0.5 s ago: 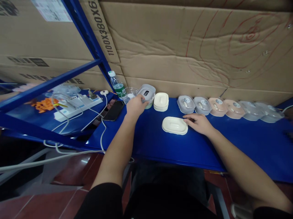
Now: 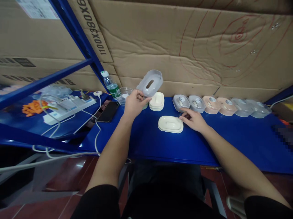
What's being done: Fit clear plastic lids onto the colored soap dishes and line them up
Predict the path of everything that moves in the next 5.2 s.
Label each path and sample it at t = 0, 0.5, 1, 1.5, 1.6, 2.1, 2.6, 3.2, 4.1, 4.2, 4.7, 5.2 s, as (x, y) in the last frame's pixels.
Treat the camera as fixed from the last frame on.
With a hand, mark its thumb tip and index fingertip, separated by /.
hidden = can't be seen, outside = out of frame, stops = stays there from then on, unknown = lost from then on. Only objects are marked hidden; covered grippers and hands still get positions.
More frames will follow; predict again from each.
lavender slotted soap dish: (150, 83) (175, 113) (172, 118) (170, 123) (170, 122) (170, 122) (170, 122) (169, 122) (169, 123) (169, 124) (172, 124) (182, 126)
clear plastic lid: (124, 95) (124, 95) (124, 95) (124, 95) (124, 95) (126, 94) (126, 96) (151, 85) (170, 120) (170, 120) (173, 121) (184, 123)
left hand: (150, 100)/(143, 97) (165, 109)/(161, 112) (164, 117)/(166, 116) (163, 118)/(162, 119) (164, 118)/(162, 119) (137, 96)/(136, 92) (129, 102)/(127, 98) (145, 92)/(142, 92) (166, 114)/(162, 117) (166, 114)/(162, 118) (168, 115)/(162, 117) (172, 119)/(168, 114)
right hand: (180, 117)/(179, 110) (183, 113)/(186, 117) (179, 115)/(187, 125) (176, 120)/(186, 127) (176, 119)/(185, 127) (177, 119)/(186, 126) (178, 119)/(185, 126) (179, 116)/(182, 117) (177, 129)/(177, 116) (177, 130)/(177, 116) (176, 132)/(172, 111) (187, 133)/(183, 117)

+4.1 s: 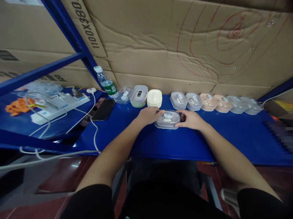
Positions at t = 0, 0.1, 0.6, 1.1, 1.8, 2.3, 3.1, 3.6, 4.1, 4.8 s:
lavender slotted soap dish: (167, 121) (167, 121) (170, 122) (180, 123) (250, 120) (255, 124) stops
clear plastic lid: (168, 117) (168, 118) (170, 119) (181, 121) (251, 118) (257, 122) stops
cream soap dish base: (154, 97) (154, 97) (154, 97) (154, 97) (154, 97) (154, 97) (171, 120) (167, 124) (171, 123) (171, 127)
lavender slotted soap dish: (139, 94) (139, 94) (139, 94) (139, 94) (139, 94) (139, 94) (139, 94) (140, 92) (141, 85) (171, 114)
left hand: (164, 111)/(160, 115) (164, 111)/(159, 115) (166, 113)/(160, 114) (169, 116)/(166, 112) (168, 119)/(166, 113) (163, 112)/(157, 100) (164, 123)/(161, 120) (146, 101)/(143, 96) (143, 97)/(141, 94) (161, 104)/(161, 105)
right hand: (174, 127)/(175, 113) (175, 127)/(175, 113) (173, 129)/(170, 108) (184, 130)/(181, 114) (244, 121)/(257, 115) (185, 115)/(185, 108) (176, 114)/(175, 110) (174, 119)/(170, 117) (175, 115)/(175, 107) (179, 110)/(186, 116)

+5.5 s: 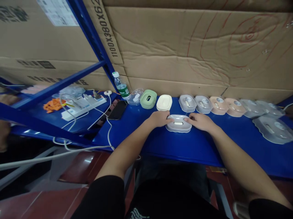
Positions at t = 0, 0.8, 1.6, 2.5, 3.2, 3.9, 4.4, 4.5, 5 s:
lavender slotted soap dish: (179, 123) (177, 122) (178, 123) (179, 123) (177, 123) (204, 122) (211, 124) (217, 125) (236, 126)
clear plastic lid: (135, 96) (136, 95) (182, 104) (180, 119) (177, 120) (204, 118) (212, 121) (218, 122) (237, 124)
left hand: (173, 120)/(169, 119) (136, 103)/(136, 101) (171, 100)/(171, 101) (175, 113)/(171, 116) (173, 113)/(168, 117) (174, 115)/(169, 112) (170, 112)/(166, 107) (170, 113)/(165, 107) (166, 112)/(164, 109)
right hand: (184, 119)/(189, 122) (184, 119)/(187, 119) (184, 118)/(195, 97) (182, 133)/(180, 111) (181, 134)/(179, 111) (194, 119)/(200, 113) (179, 118)/(180, 116) (185, 112)/(186, 113) (212, 100)/(211, 106)

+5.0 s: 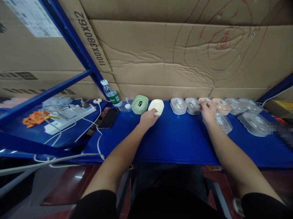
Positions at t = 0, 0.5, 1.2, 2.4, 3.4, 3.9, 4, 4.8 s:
lavender slotted soap dish: (223, 124) (240, 126) (233, 125) stops
clear plastic lid: (223, 122) (239, 123) (234, 123) stops
cream soap dish base: (156, 106) (169, 109) (169, 127) (171, 127) (172, 133) hidden hidden hidden
green slotted soap dish: (140, 104) (140, 104) (138, 101) (148, 95) (172, 126) stops
clear plastic lid: (126, 104) (126, 104) (126, 104) (126, 104) (126, 104) (126, 104) (126, 103) (138, 96)
left hand: (158, 116)/(157, 113) (163, 120)/(163, 117) (152, 111)/(151, 108) (146, 101)/(141, 101) (164, 118)/(162, 123) (141, 105)/(141, 103) (132, 107)/(131, 102) (139, 102)/(135, 100)
right hand: (200, 101)/(200, 107) (214, 99)/(213, 105) (175, 125)/(174, 121) (176, 124)/(174, 118) (177, 125)/(188, 130) stops

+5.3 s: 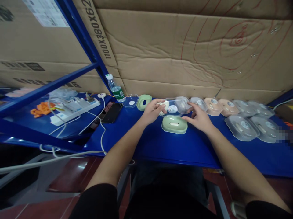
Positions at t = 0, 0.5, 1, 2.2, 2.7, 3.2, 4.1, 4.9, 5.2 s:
green slotted soap dish: (174, 124) (174, 124) (174, 124) (175, 125) (176, 125) (190, 128) (223, 125) stops
clear plastic lid: (174, 107) (176, 113) (174, 114) (175, 121) (177, 122) (190, 124) (223, 122) (226, 123) (226, 123)
cream soap dish base: (161, 105) (161, 105) (161, 105) (161, 105) (161, 105) (162, 106) (171, 118) stops
left hand: (165, 104)/(163, 102) (169, 108)/(169, 106) (172, 112)/(168, 104) (173, 118)/(168, 117) (171, 113)/(168, 110) (165, 116)/(165, 112) (167, 124)/(165, 122) (169, 124)/(166, 123) (169, 120)/(168, 116)
right hand: (182, 117)/(186, 107) (180, 124)/(184, 103) (178, 125)/(183, 105) (181, 133)/(183, 119) (175, 132)/(172, 110) (187, 128)/(183, 117) (196, 104)/(197, 109) (193, 107)/(194, 109) (177, 125)/(175, 118)

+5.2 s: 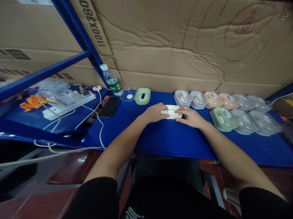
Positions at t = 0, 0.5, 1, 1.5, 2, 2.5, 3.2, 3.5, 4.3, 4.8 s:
cream soap dish base: (172, 112) (171, 112) (171, 112) (169, 114) (167, 118) (167, 121) hidden hidden hidden hidden
green slotted soap dish: (143, 96) (144, 95) (143, 95) (161, 87) (170, 105) (167, 113) (167, 114) stops
clear plastic lid: (128, 95) (128, 95) (128, 95) (128, 95) (128, 95) (128, 95) (129, 95) (138, 94) (168, 106) (167, 112)
left hand: (168, 115)/(167, 111) (145, 97)/(140, 95) (150, 105)/(146, 100) (155, 97)/(151, 95) (159, 94)/(157, 98) (160, 106)/(155, 110) (136, 100)/(132, 97) (139, 99)/(137, 98) (164, 98)/(164, 100) (164, 105)/(158, 110)
right hand: (177, 120)/(175, 112) (178, 119)/(175, 113) (178, 119)/(175, 113) (177, 120)/(175, 115) (177, 115)/(180, 98) (175, 121)/(174, 109) (176, 122)/(175, 113) (177, 122)/(175, 112) (178, 115)/(181, 99) (175, 119)/(176, 109)

